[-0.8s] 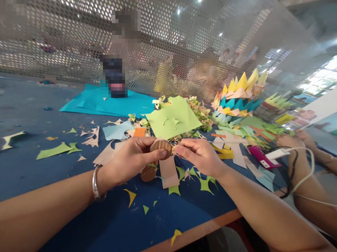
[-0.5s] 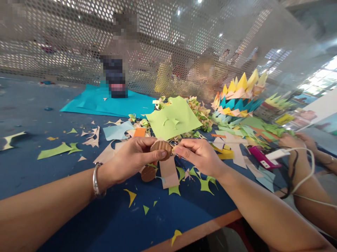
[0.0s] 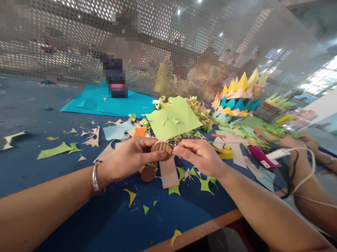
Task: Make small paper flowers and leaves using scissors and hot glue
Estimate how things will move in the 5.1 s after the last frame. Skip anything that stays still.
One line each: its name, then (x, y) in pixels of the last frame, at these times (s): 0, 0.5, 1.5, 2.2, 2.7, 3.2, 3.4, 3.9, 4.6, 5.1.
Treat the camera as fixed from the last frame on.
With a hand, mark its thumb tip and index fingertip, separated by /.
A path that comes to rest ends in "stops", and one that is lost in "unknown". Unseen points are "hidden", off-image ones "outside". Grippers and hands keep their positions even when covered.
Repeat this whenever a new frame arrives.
round brown cardboard template: (162, 150) (163, 152) (163, 158) (163, 152) (159, 144) (163, 148) (164, 151) (164, 151) (163, 150) (159, 151)
small scissors: (175, 148) (176, 148) (178, 151) (176, 147) (176, 143) (176, 145) (176, 146) (176, 146) (177, 147) (186, 141)
pale pink paper circle: (158, 143) (160, 144) (162, 149) (162, 145) hidden hidden hidden hidden hidden (161, 158)
left hand: (169, 155)/(161, 165) (170, 157)/(166, 163) (172, 164)/(165, 169) (173, 158)/(164, 159) (167, 146)/(162, 153) (168, 151)/(163, 159) (172, 156)/(166, 161) (172, 156)/(164, 161) (170, 153)/(162, 162) (168, 153)/(151, 159)
right hand: (173, 150)/(185, 161) (174, 151)/(184, 162) (173, 156)/(188, 163) (169, 154)/(176, 157) (175, 148)/(183, 158) (174, 148)/(184, 159) (173, 150)/(183, 161) (174, 149)/(185, 161) (175, 148)/(186, 161) (185, 146)/(191, 156)

